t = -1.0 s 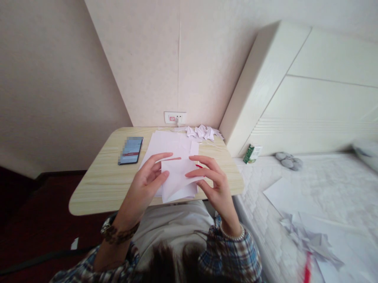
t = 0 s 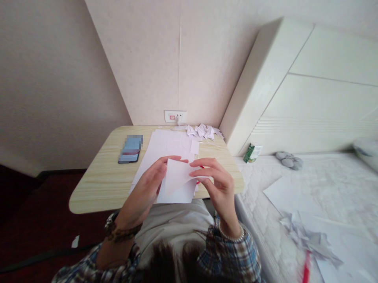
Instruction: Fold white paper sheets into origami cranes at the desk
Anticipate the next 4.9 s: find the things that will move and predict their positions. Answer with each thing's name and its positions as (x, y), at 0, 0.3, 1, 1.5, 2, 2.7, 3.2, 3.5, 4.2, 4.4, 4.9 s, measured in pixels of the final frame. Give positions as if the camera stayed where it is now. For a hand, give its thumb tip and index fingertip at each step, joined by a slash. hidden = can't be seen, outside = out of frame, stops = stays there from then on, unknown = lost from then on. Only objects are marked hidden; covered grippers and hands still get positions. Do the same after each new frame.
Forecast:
creased white origami paper: (179, 181) (178, 181) (184, 182) (180, 182) (175, 200) (177, 211) (189, 214) (192, 196) (182, 163) (192, 160) (191, 165)
left hand: (170, 161)/(180, 157) (169, 163)/(178, 159) (181, 177)/(182, 170) (182, 173)/(174, 175) (183, 176)/(181, 174) (176, 175)/(179, 176) (185, 189)/(184, 179) (182, 178)/(180, 174) (173, 165)/(161, 150) (184, 176)/(171, 152) (182, 171)/(177, 158)
right hand: (197, 175)/(189, 177) (198, 174)/(189, 176) (207, 162)/(205, 167) (192, 171)/(198, 158) (186, 180)/(190, 170) (198, 176)/(192, 175) (199, 179)/(185, 184) (210, 168)/(197, 162) (178, 179)/(183, 167) (195, 166)/(194, 163) (197, 167)/(197, 162)

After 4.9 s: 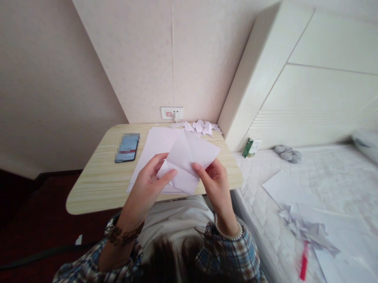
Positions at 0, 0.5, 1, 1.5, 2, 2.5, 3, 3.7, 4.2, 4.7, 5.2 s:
creased white origami paper: (187, 161) (189, 160) (179, 154) (182, 157) (177, 149) (176, 148) (178, 151) (180, 165) (176, 165) (174, 165) (178, 162)
left hand: (178, 168)/(173, 155) (182, 175)/(177, 147) (173, 168)/(170, 149) (173, 166)/(172, 153) (167, 164)/(164, 151) (168, 163)/(165, 152) (178, 170)/(166, 145) (176, 173)/(169, 155) (171, 174)/(159, 160) (173, 172)/(160, 159) (176, 172)/(160, 158)
right hand: (192, 164)/(193, 158) (196, 161)/(197, 153) (188, 168)/(194, 176) (194, 165)/(197, 174) (179, 173)/(182, 175) (175, 173)/(180, 178) (177, 171)/(181, 174) (179, 174)/(181, 176) (185, 173)/(189, 176) (180, 173)/(183, 177) (182, 170)/(184, 171)

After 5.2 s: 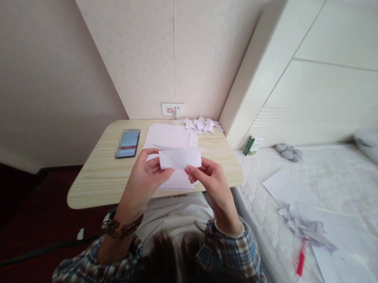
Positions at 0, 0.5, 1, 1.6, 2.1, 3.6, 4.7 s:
creased white origami paper: (180, 158) (198, 141) (175, 167) (179, 163) (184, 161) (167, 177) (173, 157)
left hand: (178, 169)/(161, 154) (167, 165)/(153, 145) unknown
right hand: (184, 167)/(186, 168) (201, 162)/(202, 168) (186, 174)/(190, 176) (202, 163)/(199, 154) (197, 161)/(200, 165) (187, 190)/(173, 184) (187, 167)/(188, 177)

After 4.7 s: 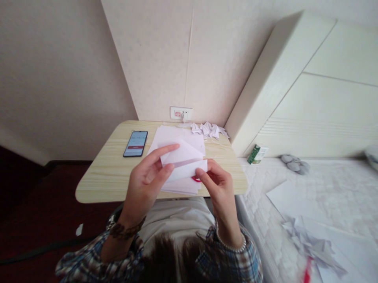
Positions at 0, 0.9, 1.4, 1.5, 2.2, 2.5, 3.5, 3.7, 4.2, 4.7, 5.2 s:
creased white origami paper: (184, 160) (189, 170) (187, 169) (187, 169) (187, 169) (186, 169) (184, 191) (185, 183) stops
left hand: (173, 161)/(177, 147) (186, 170)/(189, 160) (184, 167)/(185, 158) (184, 168)/(185, 157) (184, 166)/(185, 161) (183, 166)/(183, 162) (190, 186)/(187, 181) (191, 179)/(187, 172) (192, 181)/(188, 172) (193, 180)/(186, 174) (191, 179)/(184, 171)
right hand: (196, 170)/(196, 181) (197, 167)/(201, 170) (197, 173)/(202, 169) (197, 173)/(202, 169) (197, 172)/(201, 166) (197, 171)/(199, 168) (186, 179)/(190, 182) (191, 176)/(194, 172) (192, 173)/(197, 177) (191, 173)/(197, 178) (199, 170)/(202, 178)

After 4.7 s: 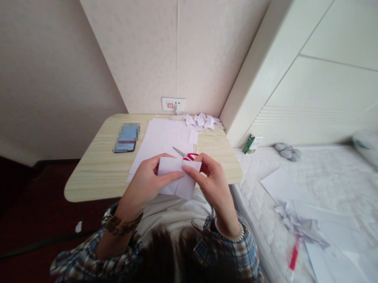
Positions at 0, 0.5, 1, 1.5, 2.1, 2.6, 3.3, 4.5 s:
creased white origami paper: (178, 177) (177, 177) (176, 174) (175, 173) (177, 171) (177, 174) (160, 169) (185, 172)
left hand: (186, 172)/(179, 166) (184, 172)/(176, 164) (182, 168)/(173, 162) (180, 167)/(170, 160) (180, 166)/(175, 159) (181, 168)/(170, 172) (157, 152)/(154, 155) (171, 160)/(170, 158)
right hand: (183, 166)/(191, 170) (191, 162)/(195, 170) (186, 164)/(195, 173) (189, 159)/(198, 180) (190, 161)/(188, 168) (184, 163)/(184, 167) (205, 157)/(207, 160) (202, 162)/(203, 167)

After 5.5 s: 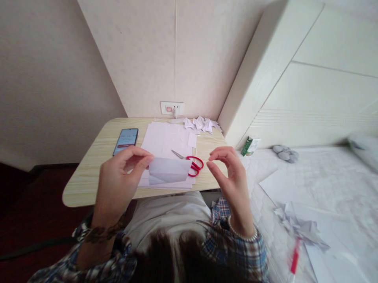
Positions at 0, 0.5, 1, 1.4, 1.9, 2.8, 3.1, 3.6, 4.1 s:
creased white origami paper: (169, 171) (182, 189) (167, 184) (181, 177) (181, 189) (176, 183) (192, 175) (183, 168) (180, 169)
left hand: (152, 157)/(151, 160) (177, 169)/(179, 177) (153, 158)/(153, 161) (170, 161)/(168, 159) (177, 169)/(176, 175) (176, 170)/(179, 174) (157, 159)/(157, 162) (179, 169)/(177, 164) (173, 163)/(171, 159)
right hand: (208, 160)/(209, 162) (182, 171)/(183, 173) (211, 161)/(211, 164) (196, 163)/(197, 167) (189, 169)/(191, 173) (189, 171)/(191, 175) (211, 164)/(211, 169) (203, 161)/(201, 158) (196, 163)/(193, 162)

